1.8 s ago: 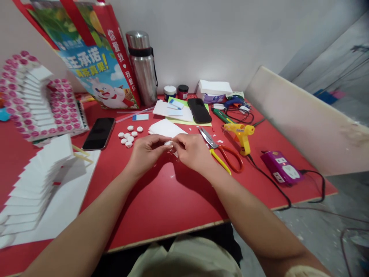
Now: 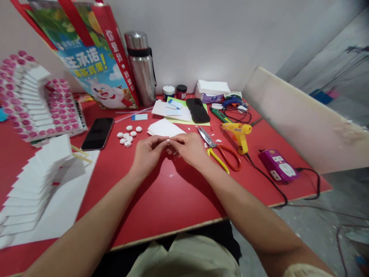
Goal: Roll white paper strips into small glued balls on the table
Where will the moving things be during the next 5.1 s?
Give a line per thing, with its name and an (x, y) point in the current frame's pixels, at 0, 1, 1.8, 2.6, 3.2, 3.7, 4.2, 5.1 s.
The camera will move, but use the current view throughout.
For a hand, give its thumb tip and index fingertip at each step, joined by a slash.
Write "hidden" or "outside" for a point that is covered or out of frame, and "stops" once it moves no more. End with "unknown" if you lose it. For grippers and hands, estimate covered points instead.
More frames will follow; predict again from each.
right hand: (169, 142)/(166, 148) (171, 139)/(170, 142) (172, 140)/(171, 141) (169, 140)/(170, 139) (163, 142)/(169, 141) (168, 139)/(171, 138) (171, 138)/(172, 141) (230, 135)/(235, 138)

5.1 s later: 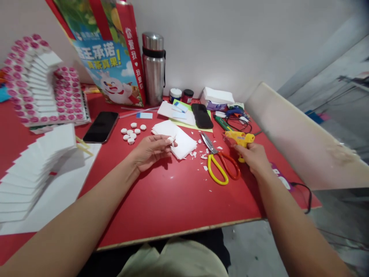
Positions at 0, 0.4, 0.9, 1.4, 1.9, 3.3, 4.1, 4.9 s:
small white paper ball: (171, 140) (171, 140) (175, 143) (175, 144) (175, 144) stops
yellow hot glue gun: (241, 139) (231, 135) (211, 146) (207, 149) (206, 150) (206, 152) (206, 158) (205, 157)
left hand: (173, 141)/(173, 140) (172, 140)/(173, 140) (177, 144)/(175, 144) (179, 146)/(176, 145) (180, 146)/(176, 146) (180, 146)/(176, 144) (181, 149)/(177, 145) (182, 149)/(178, 147)
right hand: (232, 144)/(237, 148) (221, 140)/(219, 144) (203, 151)/(208, 166) (199, 155)/(208, 170) (199, 157)/(204, 167) (197, 159)/(198, 164) (191, 161)/(199, 173) (188, 161)/(200, 172)

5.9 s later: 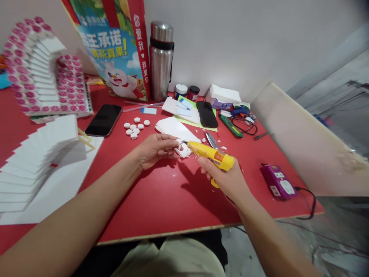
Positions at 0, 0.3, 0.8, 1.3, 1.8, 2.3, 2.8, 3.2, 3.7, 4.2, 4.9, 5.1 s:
yellow hot glue gun: (213, 155) (214, 156) (212, 156) (213, 155) (216, 156) (217, 158) (209, 160) (210, 160) (208, 162) (210, 162) (216, 158) (221, 158)
left hand: (182, 143)/(181, 142) (182, 144)/(182, 143) (183, 145)/(182, 143) (183, 145)/(182, 143) (183, 145)/(182, 144) (183, 144)/(181, 143) (187, 149)/(183, 144) (186, 151)/(183, 146) (186, 150)/(184, 146) (186, 149)/(183, 145) (186, 147)/(182, 144) (182, 144)/(181, 143)
right hand: (198, 157)/(201, 166) (198, 156)/(201, 165) (196, 158)/(200, 166) (196, 158)/(198, 166) (197, 158)/(203, 170) (200, 160)/(201, 169) (194, 160)/(203, 169) (193, 162)/(203, 168) (192, 165)/(204, 168) (191, 164)/(202, 169) (197, 160)/(208, 170) (201, 160)/(209, 170)

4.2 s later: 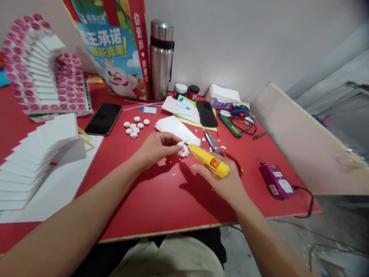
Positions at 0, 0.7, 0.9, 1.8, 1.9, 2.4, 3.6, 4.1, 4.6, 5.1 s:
small white paper ball: (181, 144) (181, 143) (180, 141) (181, 143) (181, 143) (181, 143) (181, 143) (181, 144) (179, 139) (177, 136)
yellow hot glue gun: (210, 161) (216, 157) (221, 157) (217, 158) (215, 159) (210, 160) (216, 160) (210, 158) (245, 142) (247, 142)
left hand: (186, 149)/(183, 144) (186, 146)/(182, 143) (182, 143)/(181, 142) (185, 145)/(181, 143) (186, 145)/(182, 143) (186, 145)/(182, 143) (185, 145)/(182, 143) (186, 146)/(182, 143) (181, 141)/(179, 140) (177, 137)/(177, 136)
right hand: (191, 163)/(202, 168) (196, 159)/(207, 169) (200, 159)/(208, 169) (200, 160)/(205, 167) (197, 161)/(203, 166) (193, 162)/(198, 163) (200, 160)/(204, 170) (194, 159)/(204, 173) (233, 136)/(234, 145) (232, 143)/(237, 145)

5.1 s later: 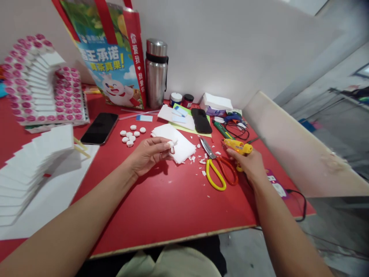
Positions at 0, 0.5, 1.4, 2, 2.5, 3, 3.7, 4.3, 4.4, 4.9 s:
small white paper ball: (172, 144) (175, 147) (178, 150) (177, 150) (174, 147) (173, 148) (173, 142) (170, 143) (170, 143) (163, 139)
left hand: (172, 145)/(172, 144) (178, 150)/(175, 148) (180, 153)/(179, 152) (181, 150)/(179, 151) (180, 149)/(176, 148) (179, 152)/(172, 150) (172, 141)/(173, 139) (172, 140)/(171, 140) (172, 141)/(171, 140) (164, 132)/(162, 137)

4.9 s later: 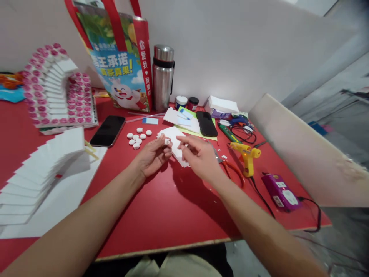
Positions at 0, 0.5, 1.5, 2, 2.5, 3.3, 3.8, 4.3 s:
small white paper ball: (167, 142) (169, 147) (174, 157) (175, 156) hidden hidden hidden hidden
yellow hot glue gun: (247, 153) (247, 153) (247, 153) (250, 142) (193, 138) (183, 149) stops
long translucent glue stick: (145, 117) (133, 119) (249, 165) (256, 159) (197, 151) (274, 145) (298, 177) (301, 187)
left hand: (169, 135)/(166, 140) (178, 160)/(174, 158) (180, 152)/(181, 149) (178, 154)/(186, 148) (188, 149)/(190, 152) (190, 159)/(189, 153) (187, 157)/(186, 153) (189, 160)/(189, 155)
right hand: (179, 145)/(171, 138) (147, 114)/(145, 116) (249, 165)/(259, 172) (247, 160)/(251, 158) (190, 155)/(198, 160) (260, 142)/(239, 151) (233, 169)/(226, 171) (230, 163)/(225, 160)

